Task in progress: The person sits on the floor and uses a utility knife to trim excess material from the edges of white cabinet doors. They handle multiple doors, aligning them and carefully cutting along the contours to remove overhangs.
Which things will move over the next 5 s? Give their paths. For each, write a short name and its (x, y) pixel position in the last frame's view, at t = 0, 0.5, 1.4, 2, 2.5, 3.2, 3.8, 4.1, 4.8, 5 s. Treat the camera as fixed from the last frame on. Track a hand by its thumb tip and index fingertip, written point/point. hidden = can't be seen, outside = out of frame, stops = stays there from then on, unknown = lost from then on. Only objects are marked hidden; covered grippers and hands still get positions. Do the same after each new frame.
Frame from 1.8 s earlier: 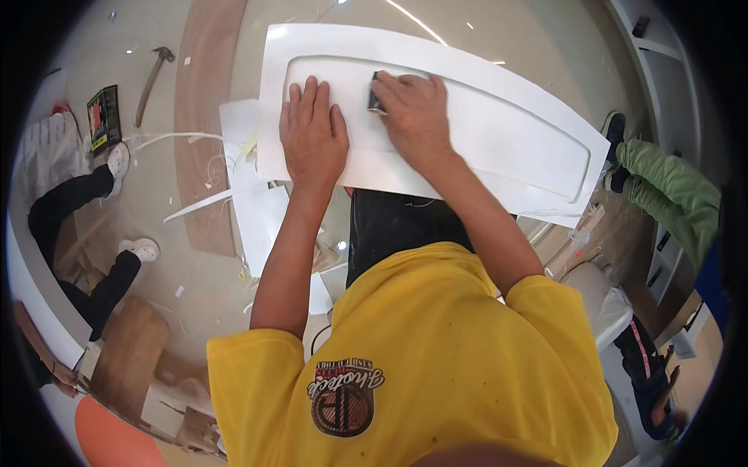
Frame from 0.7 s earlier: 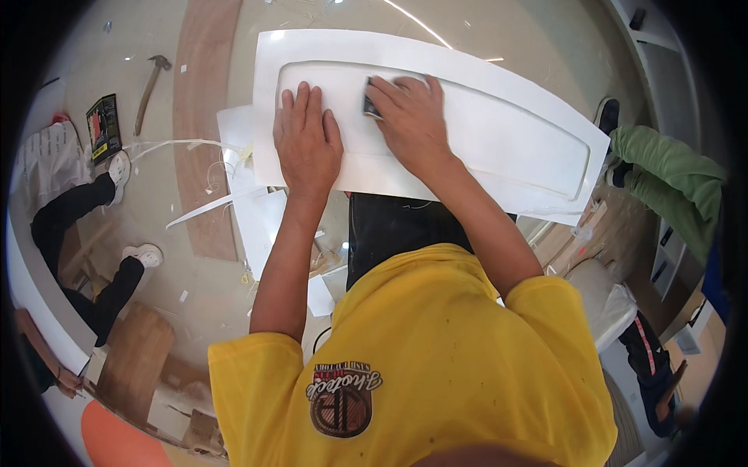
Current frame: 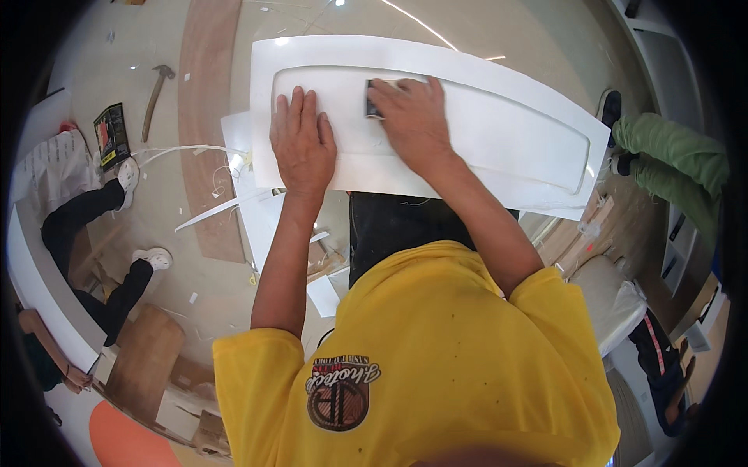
small black scraper blade: (374, 99) (473, 121) (340, 100) (338, 102) (339, 102) (552, 238) hidden hidden hidden hidden
plain white laminate sheet: hidden hidden hidden hidden hidden (518, 240) (518, 240) (518, 240) (514, 278) (525, 299)
left hand: (322, 117)/(310, 93) (401, 124)/(385, 89) (332, 133)/(313, 106) (319, 140)/(315, 120) (316, 139)/(311, 119) (347, 100)/(306, 73) (567, 173)/(569, 138) (538, 221)/(547, 207) (456, 255)/(459, 243) (466, 260)/(471, 248)
right hand: (389, 117)/(374, 89) (467, 136)/(471, 108) (355, 113)/(338, 89) (352, 113)/(337, 90) (350, 113)/(337, 91) (545, 239)/(557, 229) (444, 301)/(450, 305) (451, 276)/(468, 272) (452, 259)/(473, 263) (473, 267)/(478, 266)

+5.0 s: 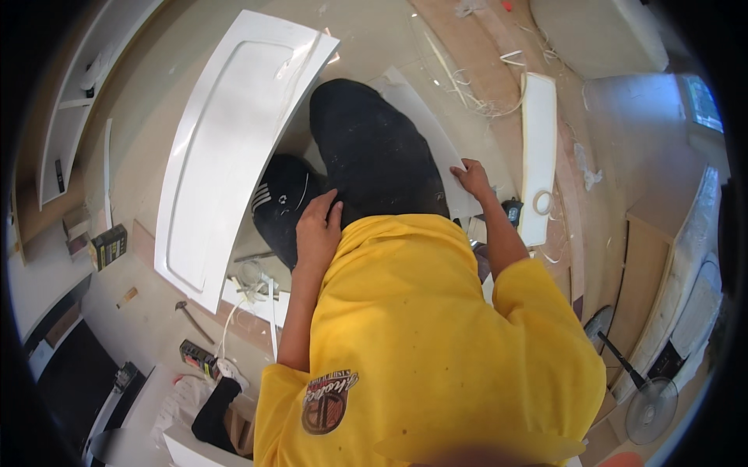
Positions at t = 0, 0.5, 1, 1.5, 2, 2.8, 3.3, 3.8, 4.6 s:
plain white laminate sheet: (435, 140) (400, 88) (260, 129) (202, 173) (255, 191) (266, 212) (197, 216) (160, 218) (172, 206)
clear protective film: hidden hidden hidden hidden hidden (259, 273) (309, 250) hidden hidden
left hand: (339, 204)/(335, 191) (377, 118)/(367, 97) (293, 131)/(309, 120) (176, 185)/(176, 175) (208, 189)/(204, 173) (217, 195)/(232, 181) (90, 204)/(93, 203) (93, 296)/(96, 281) (103, 297)/(103, 279)
right hand: (451, 168)/(459, 161) (470, 140)/(475, 117) (447, 157)/(449, 138) (357, 171)/(357, 169) (311, 139)/(305, 121) (256, 230)/(254, 220) (354, 224)/(360, 223) (520, 164)/(519, 159) (462, 173)/(461, 167)

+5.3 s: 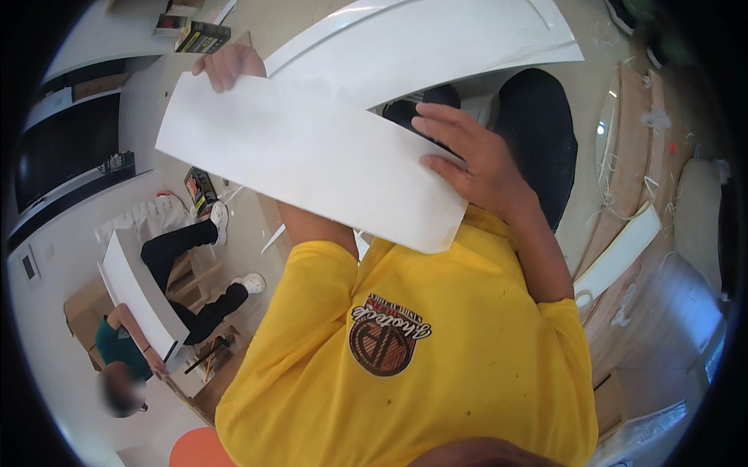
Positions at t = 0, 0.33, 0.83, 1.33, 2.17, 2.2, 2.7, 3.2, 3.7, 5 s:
plain white laminate sheet: (310, 152) (323, 153) (340, 159) (334, 141) (342, 144) (342, 143) (323, 131) (328, 128) (347, 98) (435, 85)
left hand: (186, 79)/(191, 73) (205, 83)/(209, 74) (239, 86)/(244, 80) (257, 101)/(264, 90) (209, 105)/(205, 104) (210, 104)/(206, 103) (217, 94)/(222, 91) (238, 101)/(246, 97) (288, 79)/(290, 66) (422, 99)/(418, 86)
right hand: (427, 159)/(416, 121) (424, 152)/(415, 148) (426, 148)/(420, 151) (408, 210)/(407, 181) (435, 203)/(431, 192) (435, 202)/(432, 189) (446, 187)/(438, 175) (452, 169)/(455, 158) (453, 142)/(447, 145) (491, 150)/(485, 153)

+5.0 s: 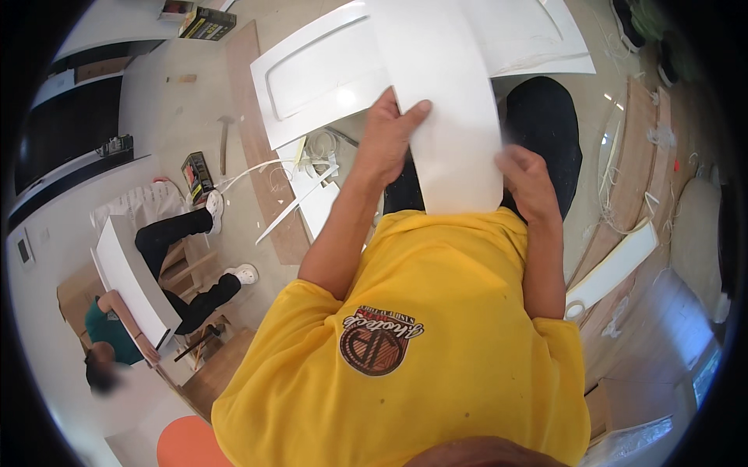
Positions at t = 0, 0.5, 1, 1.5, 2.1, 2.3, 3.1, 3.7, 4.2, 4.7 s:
plain white laminate sheet: (442, 88) (502, 83) (468, 63) (414, 46) (422, 37) (426, 35) (438, 34) (415, 21) (365, 1) (437, 38)
left hand: (428, 101)/(425, 87) (484, 107)/(487, 97) (448, 76)/(450, 63) (369, 42)/(372, 30) (374, 15)/(370, 6) (384, 18)/(381, 6) (400, 12)/(394, 7) (353, 6)/(353, 4) (263, 13)/(253, 5) (325, 30)/(319, 23)
right hand: (495, 157)/(488, 160) (519, 177)/(514, 173) (505, 168)/(500, 169) (516, 160)/(508, 164) (521, 164)/(511, 168) (524, 165)/(514, 168) (526, 165)/(516, 168) (566, 192)/(558, 188) (565, 270)/(573, 282) (581, 261)/(603, 281)

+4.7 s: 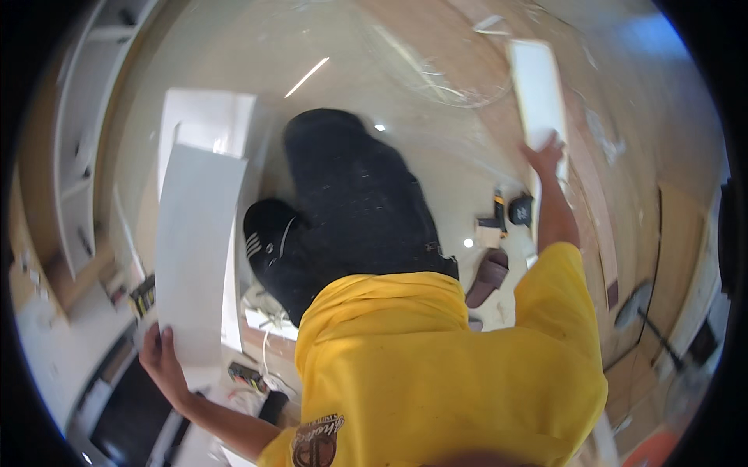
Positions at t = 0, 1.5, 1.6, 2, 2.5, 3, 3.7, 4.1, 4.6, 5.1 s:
plain white laminate sheet: (196, 245) (219, 209) (221, 213) (194, 242) stops
white laminate sheet with masking-taped edges: (541, 107) (463, 99) (432, 85) (318, 82) (208, 247) (171, 360) (168, 337) (178, 286) (183, 267) (189, 263)
left hand: (166, 330)/(162, 323) (184, 218)/(179, 215) (188, 220)/(184, 217) (204, 256)/(205, 250) (182, 442)/(139, 379) (191, 366)/(187, 360) (181, 367)/(178, 358) (193, 311)/(189, 305) (205, 293)/(201, 291) (213, 285)/(207, 289)
right hand: (518, 146)/(557, 130) (618, 143)/(606, 87) (590, 122)/(572, 66) (420, 39)/outside (127, 331)/(104, 331) (216, 330)/(198, 327) (206, 178)/(208, 157) (231, 158)/(218, 137) (232, 141)/(225, 118) (238, 127)/(237, 97)

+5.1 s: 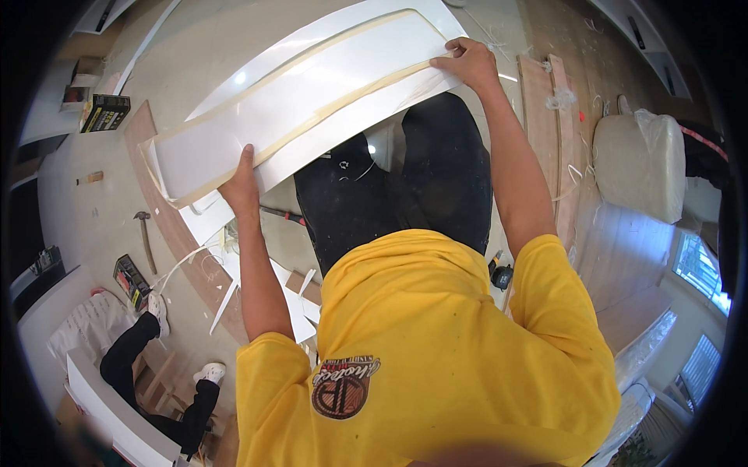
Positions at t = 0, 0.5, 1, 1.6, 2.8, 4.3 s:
white laminate sheet with masking-taped edges: (298, 96) (292, 101) (286, 98) (232, 73) (291, 94) (307, 92)
left hand: (249, 146)/(225, 146) (254, 160)/(231, 146) (222, 148)/(207, 142) (181, 148)/(171, 133) (201, 186)/(196, 185) (191, 182)/(190, 180)
right hand: (435, 64)/(448, 49) (435, 63)/(447, 49) (427, 66)/(445, 50) (415, 14)/(415, 8) (412, 25)/(407, 5) (427, 30)/(443, 20)

